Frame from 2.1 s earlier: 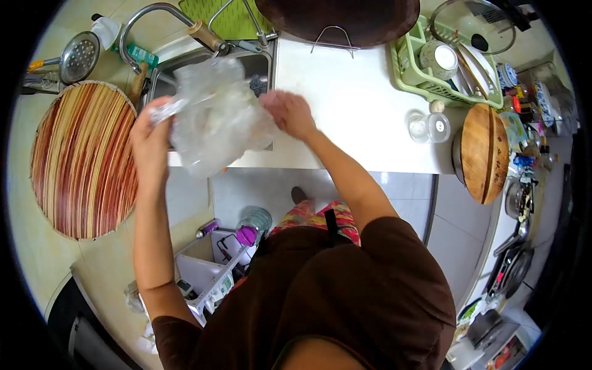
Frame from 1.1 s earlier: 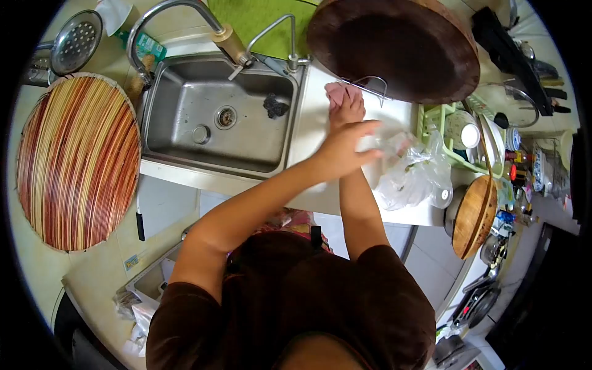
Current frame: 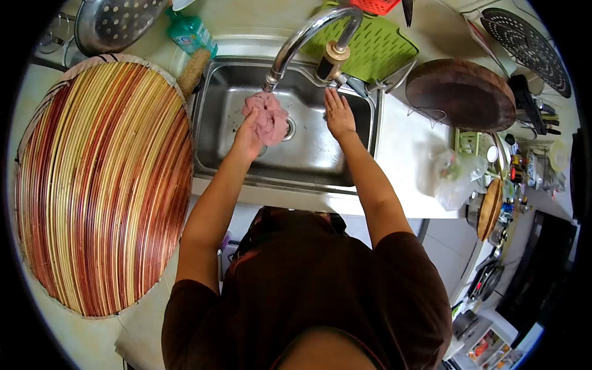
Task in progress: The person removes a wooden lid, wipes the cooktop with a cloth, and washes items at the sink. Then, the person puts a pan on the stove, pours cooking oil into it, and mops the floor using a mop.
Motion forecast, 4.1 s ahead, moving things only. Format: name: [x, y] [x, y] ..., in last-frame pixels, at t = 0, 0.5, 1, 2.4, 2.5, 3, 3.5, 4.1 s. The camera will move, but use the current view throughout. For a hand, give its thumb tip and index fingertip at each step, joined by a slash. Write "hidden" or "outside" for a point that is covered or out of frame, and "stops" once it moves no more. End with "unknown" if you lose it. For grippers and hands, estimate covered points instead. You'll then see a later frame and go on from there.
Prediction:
pink cloth: [267, 118] [264, 105] [258, 108] [259, 113] [255, 113] [270, 114] [256, 126] [243, 105]
left hand: [254, 108]/[265, 105] [278, 105]/[275, 97] [262, 94]/[256, 100] [245, 92]/[243, 96] [241, 94]/[255, 98] [279, 109]/[270, 112] [228, 85]/[231, 102] [230, 99]/[243, 100]
right hand: [328, 110]/[326, 95] [271, 90]/[253, 98] [262, 94]/[252, 102] [257, 89]/[251, 98] [253, 94]/[247, 92] [266, 90]/[255, 99] [246, 101]/[248, 106] [242, 96]/[237, 93]

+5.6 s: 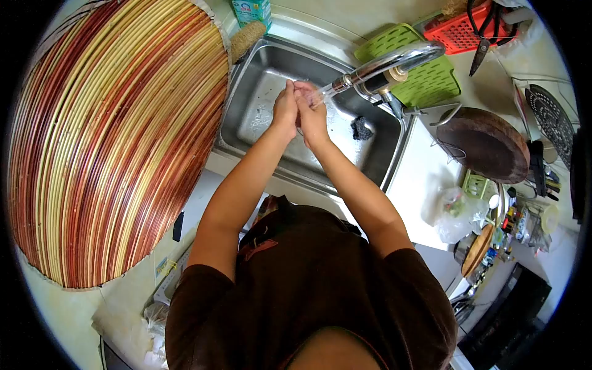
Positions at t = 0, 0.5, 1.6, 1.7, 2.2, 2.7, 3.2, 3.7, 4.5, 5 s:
pink cloth: [300, 98] [295, 108] [290, 123] [292, 125] [308, 141] [312, 144] [314, 147] [323, 155] [346, 167] [361, 170]
tan loofah sponge: [246, 40] [246, 40] [279, 37] [289, 43] [251, 104] [280, 124] [282, 108] [263, 111] [327, 122] [333, 129]
left hand: [287, 80]/[305, 87] [275, 66]/[265, 63] [272, 50]/[276, 29] [284, 57]/[289, 34] [253, 110]/[256, 99] [283, 124]/[286, 115] [286, 112]/[286, 101] [272, 118]/[270, 107] [324, 124]/[331, 124] [331, 134]/[335, 132]
right hand: [296, 92]/[296, 85] [300, 97]/[298, 93] [297, 114]/[297, 106] [300, 117]/[299, 108] [315, 134]/[313, 124] [320, 138]/[317, 131] [323, 141]/[320, 136] [332, 149]/[330, 141] [356, 162]/[353, 156] [369, 165]/[364, 158]

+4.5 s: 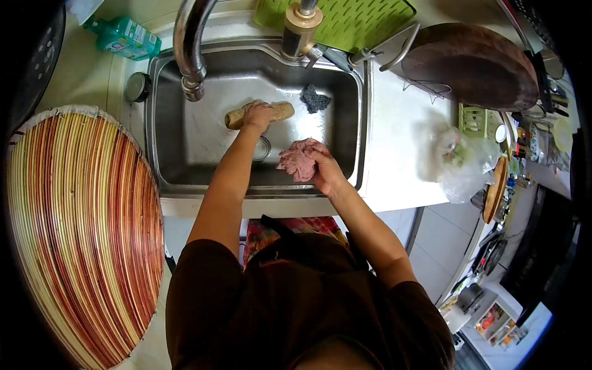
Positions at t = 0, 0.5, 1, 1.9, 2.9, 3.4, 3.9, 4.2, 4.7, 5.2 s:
pink cloth: [299, 160] [316, 159] [315, 155] [312, 155] [301, 153] [304, 157] [286, 156] [288, 159] [283, 156] [282, 154]
tan loofah sponge: [260, 115] [268, 120] [231, 156] [243, 130] [280, 143] stops
steel wool scrubber: [314, 98] [314, 98] [314, 98] [314, 98] [314, 98] [258, 119] [197, 79] [170, 43] [161, 55] [151, 57]
small round metal drain cap: [260, 148] [247, 141] [233, 134] [210, 119] stops
left hand: [266, 114]/[274, 109] [278, 121]/[283, 116] [242, 153]/[243, 150] [240, 134]/[250, 119] [285, 135]/[291, 123] [251, 119]/[248, 114] [186, 83]/[186, 82] [179, 41]/[174, 43] [183, 49]/[186, 54] [149, 58]/[157, 58]
right hand: [308, 151]/[303, 143] [323, 150]/[316, 142] [323, 145]/[318, 138] [319, 144]/[315, 136] [310, 141]/[307, 135] [312, 144]/[308, 139] [292, 142]/[287, 135] [295, 146]/[290, 138] [290, 141]/[284, 136] [288, 141]/[286, 134]

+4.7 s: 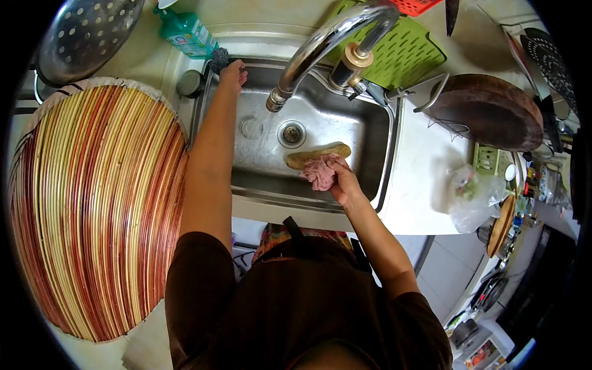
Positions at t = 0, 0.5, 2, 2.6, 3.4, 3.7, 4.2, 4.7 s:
pink cloth: [321, 171] [322, 170] [262, 120] [259, 122] [257, 119] [258, 114] [262, 116] [261, 136]
steel wool scrubber: [218, 59] [213, 59] [188, 85] stops
metal skimmer with yellow handle: [88, 35] [88, 35] [88, 35] [88, 35] [88, 35] [88, 35] [88, 35] [312, 142]
left hand: [240, 58]/[241, 63] [209, 60]/[215, 61] [236, 129]/[239, 125] [253, 121]/[250, 105] [209, 109]/[207, 111] [243, 129]/[251, 132] [244, 125]/[242, 105] [254, 128]/[252, 108]
right hand: [329, 160]/[324, 155] [327, 159]/[326, 153] [280, 107]/[274, 95] [258, 132]/[253, 129] [248, 115]/[243, 116] [249, 119]/[244, 119] [270, 134]/[264, 133] [338, 171]/[341, 156]

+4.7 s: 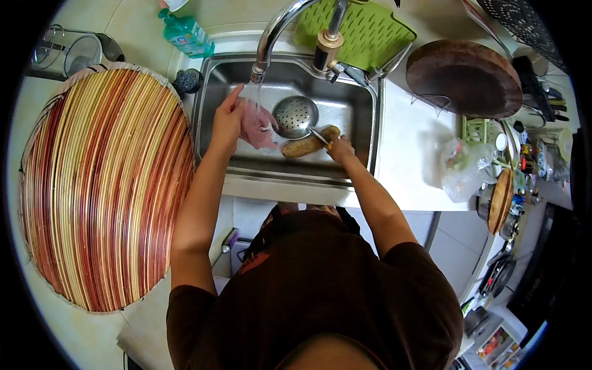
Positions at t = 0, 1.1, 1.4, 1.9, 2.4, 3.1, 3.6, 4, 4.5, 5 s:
pink cloth: [256, 124] [238, 136] [246, 129] [259, 132] stops
metal skimmer with yellow handle: [298, 118] [266, 115] [302, 168] [313, 173] [285, 150] [266, 157] [260, 150] [254, 156] [269, 154] [315, 154]
large round striped reed lid: [107, 187] [107, 187] [107, 187] [107, 187] [107, 187] [135, 224] [129, 293] [160, 318] [165, 309] [168, 256]
left hand: [244, 103]/[243, 88] [216, 132]/[221, 124] [230, 124]/[234, 116] [176, 134]/[158, 118] [92, 308]/[93, 329] [125, 325]/[125, 317] outside outside outside/[148, 367] [101, 345]/[95, 336]
right hand: [328, 149]/[330, 136] [334, 163]/[322, 149] [339, 166]/[333, 146] [335, 144]/[336, 134] [285, 137]/[266, 118] [251, 144]/[234, 128] [232, 132]/[217, 116] [205, 164]/[182, 147] [226, 156]/[210, 141] [306, 156]/[293, 142]

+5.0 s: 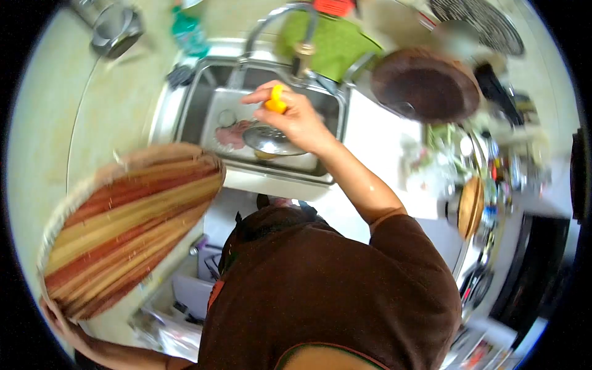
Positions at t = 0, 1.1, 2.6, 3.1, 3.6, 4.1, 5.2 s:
metal skimmer with yellow handle: [274, 138] [399, 220] [398, 210] [367, 207] [222, 209] [81, 117] [73, 72]
large round striped reed lid: [128, 227] [348, 137] [411, 76] [412, 61] stops
right hand: [258, 116]/[248, 104] [425, 237]/[425, 232] [430, 214]/[430, 209] [411, 210]/[411, 202] [169, 210]/[149, 168] [120, 187]/[106, 158] [229, 111]/[224, 108]

